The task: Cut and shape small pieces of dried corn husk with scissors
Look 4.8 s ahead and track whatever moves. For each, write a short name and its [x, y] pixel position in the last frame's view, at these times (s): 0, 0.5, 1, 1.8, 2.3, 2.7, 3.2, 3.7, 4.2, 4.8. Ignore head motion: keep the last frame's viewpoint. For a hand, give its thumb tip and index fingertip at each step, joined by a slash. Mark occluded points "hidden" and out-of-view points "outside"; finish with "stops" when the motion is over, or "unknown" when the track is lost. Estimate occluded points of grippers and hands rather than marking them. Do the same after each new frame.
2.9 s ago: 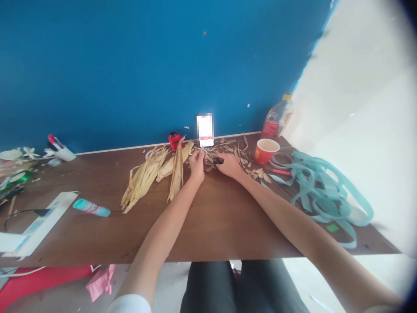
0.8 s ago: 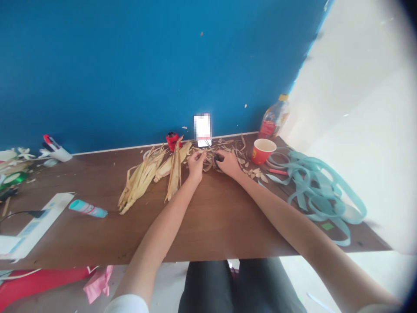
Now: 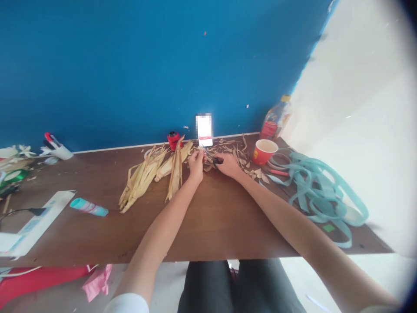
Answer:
black-handled scissors: [214, 159] [213, 160] [214, 160] [214, 160] [216, 159] [220, 154] [222, 154] [220, 154] [219, 155] [216, 159]
left hand: [204, 149]/[205, 154] [203, 149]/[203, 153] [203, 150]/[204, 153] [202, 150]/[202, 154] [200, 149]/[200, 153] [205, 151]/[205, 152] [212, 157]/[211, 157] [210, 154]/[206, 151] [209, 154]/[207, 153] [205, 151]/[206, 154]
right hand: [215, 163]/[213, 160] [216, 164]/[212, 160] [216, 164]/[212, 160] [216, 164]/[212, 160] [218, 163]/[214, 161] [219, 158]/[216, 151] [220, 157]/[219, 146] [219, 160]/[217, 151] [219, 160]/[216, 152] [217, 164]/[212, 159]

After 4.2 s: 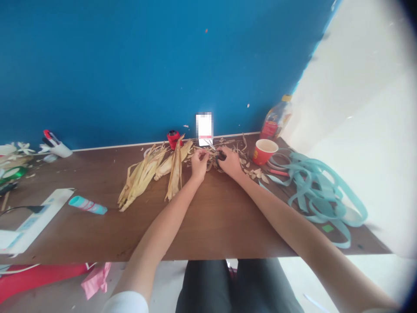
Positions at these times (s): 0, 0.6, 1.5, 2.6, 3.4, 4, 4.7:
black-handled scissors: [218, 154] [215, 159] [214, 159] [220, 154] [218, 160] [214, 165] [214, 168]

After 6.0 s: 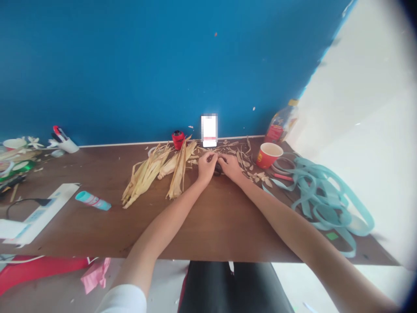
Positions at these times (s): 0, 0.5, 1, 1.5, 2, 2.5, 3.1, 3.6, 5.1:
right hand: [220, 158]/[216, 162] [219, 159]/[218, 164] [221, 158]/[220, 164] [221, 159]/[222, 165] [220, 158]/[220, 164] [221, 158]/[220, 164] [220, 158]/[222, 164] stops

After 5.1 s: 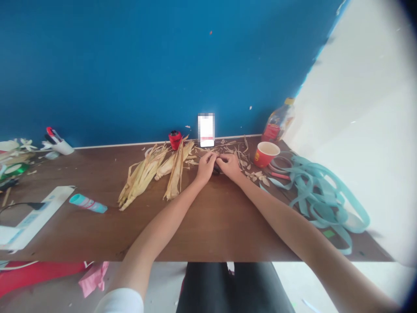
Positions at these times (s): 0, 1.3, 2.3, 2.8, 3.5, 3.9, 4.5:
right hand: [219, 159]/[222, 165] [216, 157]/[217, 150] [219, 155]/[217, 153] [218, 155]/[217, 155] stops

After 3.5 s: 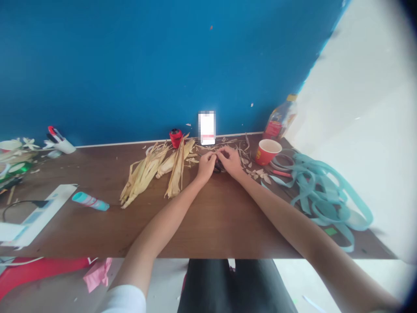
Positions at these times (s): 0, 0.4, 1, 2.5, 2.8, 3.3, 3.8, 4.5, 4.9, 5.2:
left hand: [214, 156]/[217, 161] [215, 156]/[216, 162] [215, 156]/[217, 162] [214, 157]/[215, 163] [213, 157]/[211, 164] [213, 156]/[212, 162] [212, 156]/[214, 161] [212, 155]/[216, 161] [212, 156]/[219, 151] [215, 157]/[221, 150]

